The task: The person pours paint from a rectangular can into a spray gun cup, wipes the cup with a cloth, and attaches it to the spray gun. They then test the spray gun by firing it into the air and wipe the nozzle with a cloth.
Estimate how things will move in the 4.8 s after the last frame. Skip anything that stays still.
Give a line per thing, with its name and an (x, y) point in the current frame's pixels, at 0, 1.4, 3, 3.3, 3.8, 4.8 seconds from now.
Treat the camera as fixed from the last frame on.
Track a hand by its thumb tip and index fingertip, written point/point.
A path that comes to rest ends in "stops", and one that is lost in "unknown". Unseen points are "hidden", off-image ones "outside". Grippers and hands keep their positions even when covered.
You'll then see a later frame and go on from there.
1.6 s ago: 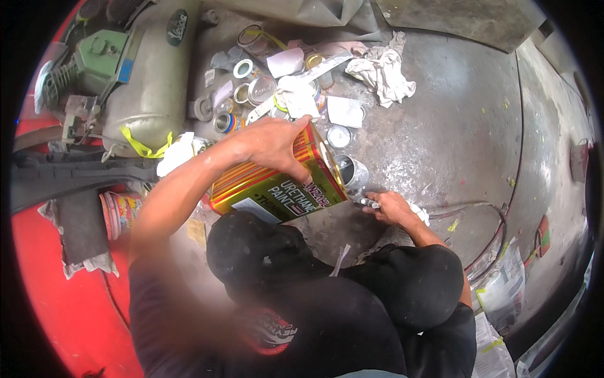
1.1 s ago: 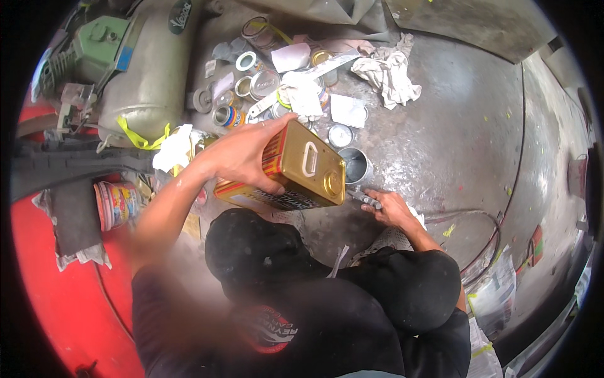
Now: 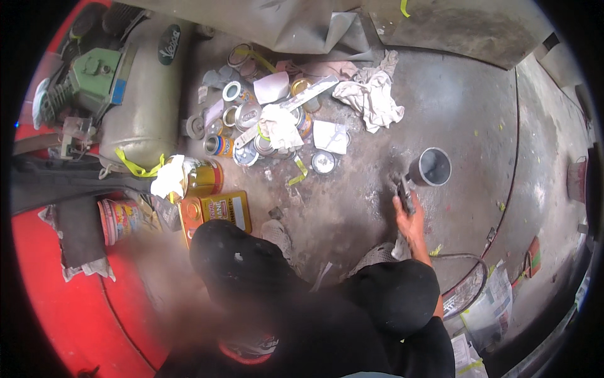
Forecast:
metal spray gun with cup: (421, 176) (420, 197) (398, 220) (395, 222) (486, 191) (494, 198)
round metal cup lid: (324, 163) (325, 163) (419, 192) (418, 193) (516, 192) (526, 213)
air hose with white wrapping: (458, 256) (458, 256) (458, 256) (458, 256) (428, 256) (420, 245)
left hand: (158, 236)/(151, 235) (335, 171)/(315, 149) (424, 209)/(430, 193) (427, 215)/(436, 188) (422, 213)/(425, 207) (433, 225)/(438, 227)
right hand: (397, 200)/(406, 190) (400, 212)/(408, 205) (384, 225)/(391, 219) (384, 226)/(391, 221) (461, 194)/(455, 200) (469, 197)/(454, 202)

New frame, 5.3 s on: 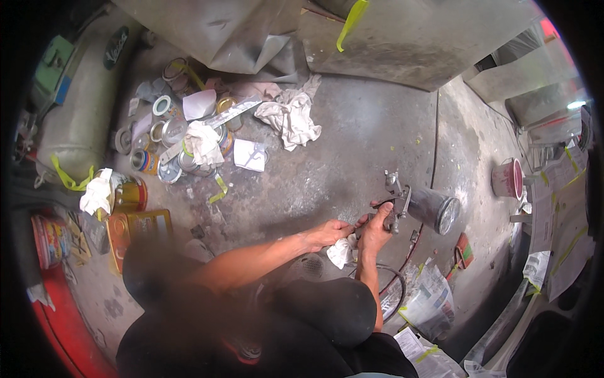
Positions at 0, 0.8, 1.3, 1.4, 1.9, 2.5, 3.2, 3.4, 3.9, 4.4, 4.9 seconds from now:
metal spray gun with cup: (415, 203) (417, 203) (427, 211) (429, 215) (414, 206) (395, 196) (396, 195) (396, 194) (430, 208) (425, 198) (424, 202)
round metal cup lid: (449, 215) (450, 214) (456, 228) (454, 234) (443, 229) (425, 213) (429, 210) (425, 209) (464, 226) (464, 213) (462, 218)
air hose with white wrapping: (342, 250) (346, 254) (343, 253) (342, 252) (354, 246) (355, 256) stops
left hand: (354, 229)/(359, 235) (372, 216)/(379, 205) (400, 234)/(411, 229) (400, 235)/(409, 232) (371, 163)/(369, 160) (382, 169)/(358, 174) (380, 165)/(366, 177) (378, 167)/(368, 181) (363, 234)/(365, 235) stops
right hand: (391, 202)/(373, 208) (387, 204)/(375, 208) (366, 218)/(378, 212) (364, 221)/(377, 214) (373, 203)/(369, 201) (359, 206)/(368, 201) (363, 204)/(366, 200) (364, 204)/(366, 200) (402, 212)/(385, 215) (398, 205)/(381, 205) (400, 217)/(382, 210)

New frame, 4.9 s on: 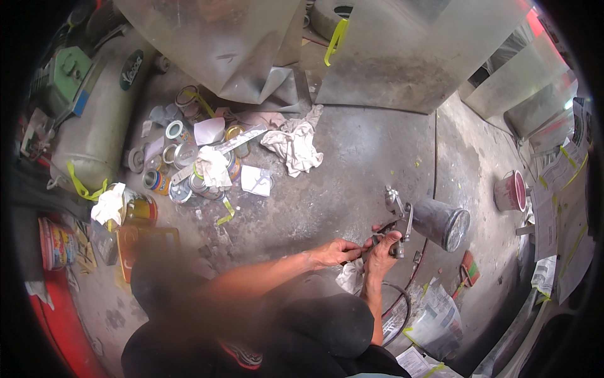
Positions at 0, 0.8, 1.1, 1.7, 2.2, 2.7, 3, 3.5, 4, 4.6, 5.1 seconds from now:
metal spray gun with cup: (419, 218) (452, 148) (445, 154) (435, 143) (443, 152) (435, 149) (432, 146) stops
round metal cup lid: (458, 230) (492, 136) (484, 153) (471, 139) (479, 150) (471, 144) stops
air hose with white wrapping: (351, 275) (384, 245) (379, 239) (364, 225) (366, 230) (362, 229) (364, 229) (360, 228) stops
left hand: (361, 255)/(367, 255) (388, 218)/(397, 219) (379, 216)/(389, 219) (367, 207)/(377, 207) (370, 211)/(381, 211) (366, 203)/(379, 208) (367, 203)/(381, 208) (365, 203)/(378, 205) stops
right hand: (396, 233)/(380, 229) (418, 156)/(404, 174) (422, 156)/(405, 169) (404, 146)/(388, 169) (408, 151)/(393, 175) (403, 149)/(386, 171) (405, 150)/(386, 169) (402, 146)/(386, 170) stops

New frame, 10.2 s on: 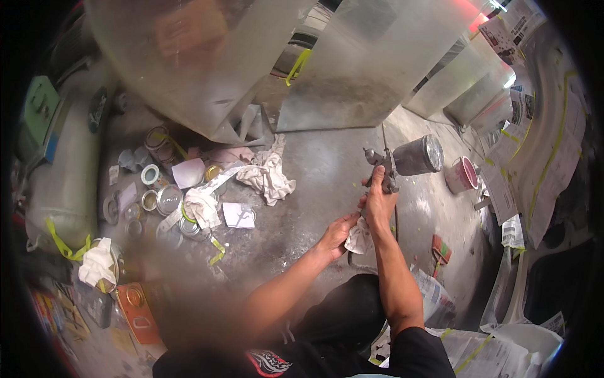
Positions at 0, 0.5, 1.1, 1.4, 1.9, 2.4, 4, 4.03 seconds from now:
metal spray gun with cup: (401, 163) (402, 163) (407, 157) (407, 159) (405, 155) (393, 160) (375, 160) (369, 162)
round metal cup lid: (433, 153) (425, 157) (430, 151) (428, 150) (427, 145) (428, 149) (391, 133) (380, 134)
left hand: (357, 215)/(366, 214) (347, 217)/(356, 217) (353, 214)/(361, 215) (351, 215)/(361, 216) (353, 214)/(362, 214) (357, 216)/(366, 216) (346, 201)/(341, 200) (339, 192)/(330, 189)
right hand: (380, 166)/(372, 178) (378, 171)/(363, 177) (391, 168)/(365, 182) (388, 169)/(364, 182) (375, 166)/(363, 180) (379, 166)/(367, 181) (357, 181)/(362, 187) (354, 185)/(361, 189)

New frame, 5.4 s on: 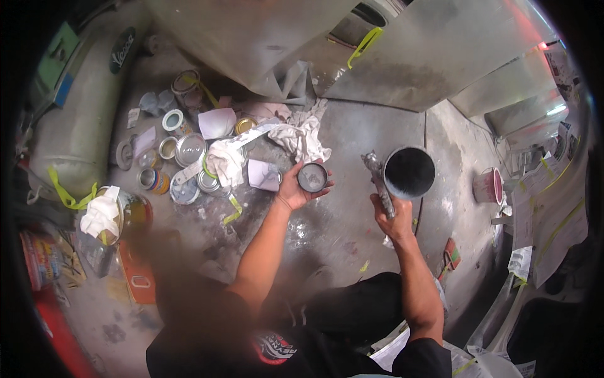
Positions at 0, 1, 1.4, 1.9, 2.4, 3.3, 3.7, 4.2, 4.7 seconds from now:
rectangular gold paint thinner can: (141, 274) (141, 274) (152, 267) (146, 263) (140, 254) (175, 240) (177, 241) (173, 245) (174, 245)
metal spray gun with cup: (395, 179) (310, 215) (242, 230) (237, 233) stops
round metal cup lid: (312, 177) (283, 205) (283, 205) (283, 205) (283, 205) (283, 205) (283, 205) (283, 205) hidden
white wiping cloth: (226, 162) (226, 162) (226, 162) (226, 157) (216, 168) (262, 184) (242, 208) (229, 211) (240, 199)
air hose with white wrapping: (389, 242) hidden hidden (296, 240) stops
left hand: (300, 160)/(322, 161) (93, 259)/(87, 251) (176, 290)/(146, 290) (164, 281)/(136, 276) (145, 290)/(101, 241) (180, 242)/(176, 183) (182, 242)/(179, 182) (179, 247)/(176, 185) (186, 245)/(183, 186)
right hand: (376, 201)/(378, 183) (319, 240)/(316, 226) (263, 254)/(255, 241) (225, 160)/(234, 140) (220, 163)/(219, 152) (260, 168)/(260, 161) (244, 203)/(242, 190) (239, 218)/(228, 207) (243, 203)/(238, 193)

